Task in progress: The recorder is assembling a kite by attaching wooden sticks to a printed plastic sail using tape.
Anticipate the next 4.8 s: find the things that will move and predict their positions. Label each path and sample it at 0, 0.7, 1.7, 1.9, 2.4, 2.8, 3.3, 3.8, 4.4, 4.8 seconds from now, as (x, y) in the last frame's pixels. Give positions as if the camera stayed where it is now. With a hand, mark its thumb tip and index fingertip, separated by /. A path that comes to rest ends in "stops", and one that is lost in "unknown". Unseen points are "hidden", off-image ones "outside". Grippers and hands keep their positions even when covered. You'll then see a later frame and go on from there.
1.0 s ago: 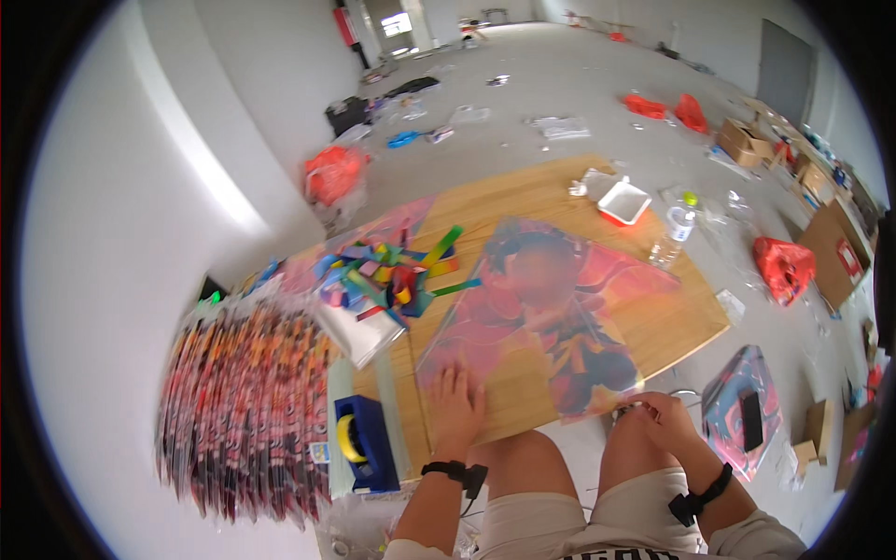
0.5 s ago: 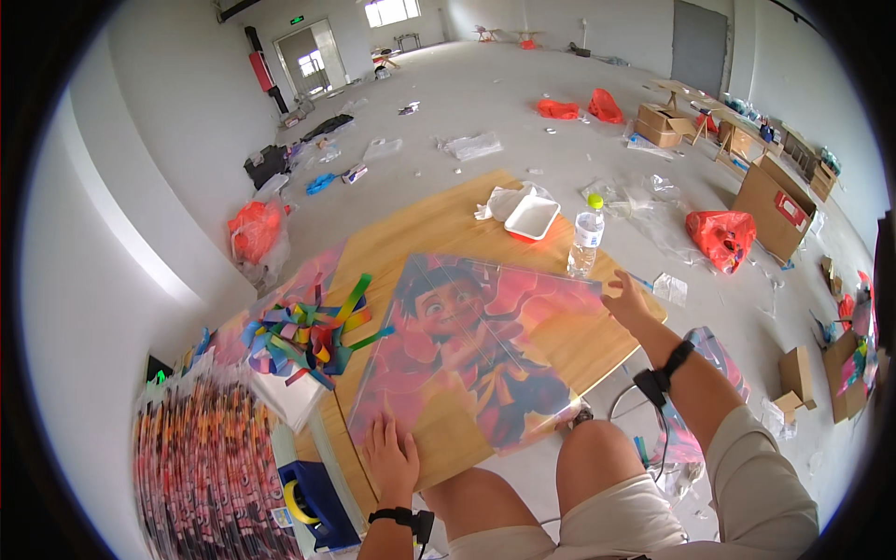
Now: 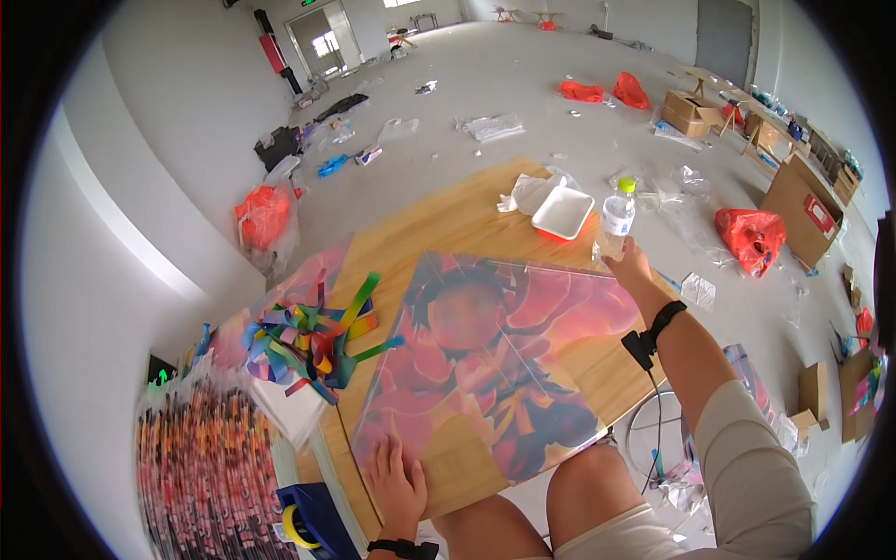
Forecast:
purple, red and green ribbon strip: hidden hidden hidden hidden hidden hidden (302, 370) (253, 416) outside outside
left hand: (417, 465)/(398, 445) (419, 460)/(398, 436) (416, 459)/(391, 436) (391, 444)/(373, 429) (317, 383)/(314, 372) (304, 393)/(298, 379) (285, 377)/(284, 378) (246, 415)/(243, 405) outside outside
right hand: (602, 259)/(622, 241) (614, 317)/(615, 283) (597, 431)/(580, 412) (579, 497)/(565, 497) (587, 483)/(580, 482) (588, 481)/(581, 481) (589, 477)/(577, 482) (582, 493)/(571, 490) outside outside

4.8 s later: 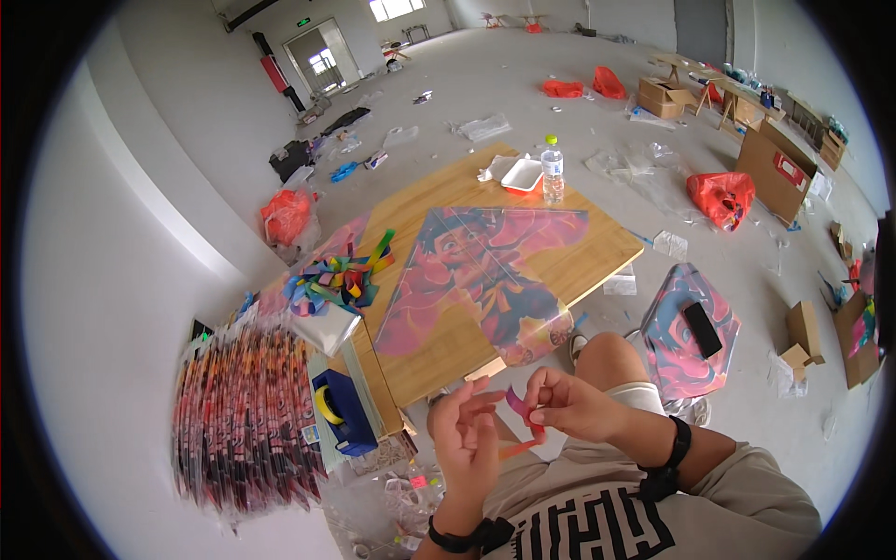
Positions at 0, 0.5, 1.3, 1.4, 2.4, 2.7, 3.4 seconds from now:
purple, red and green ribbon strip: (529, 424) (545, 430) (542, 430) (541, 430) (549, 414) (561, 414) (558, 406)
left hand: (492, 415)/(477, 388) (523, 420)/(524, 413) (531, 429)/(535, 415) (530, 427)/(533, 413) (488, 407)/(475, 384) (325, 428)/(319, 423) (346, 424)/(340, 430)
right hand: (531, 418)/(530, 402) (537, 424)/(542, 416) (550, 421)/(548, 423) (542, 419)/(538, 420) (545, 409)/(548, 406) (559, 407)/(562, 405) (555, 399)/(559, 400)

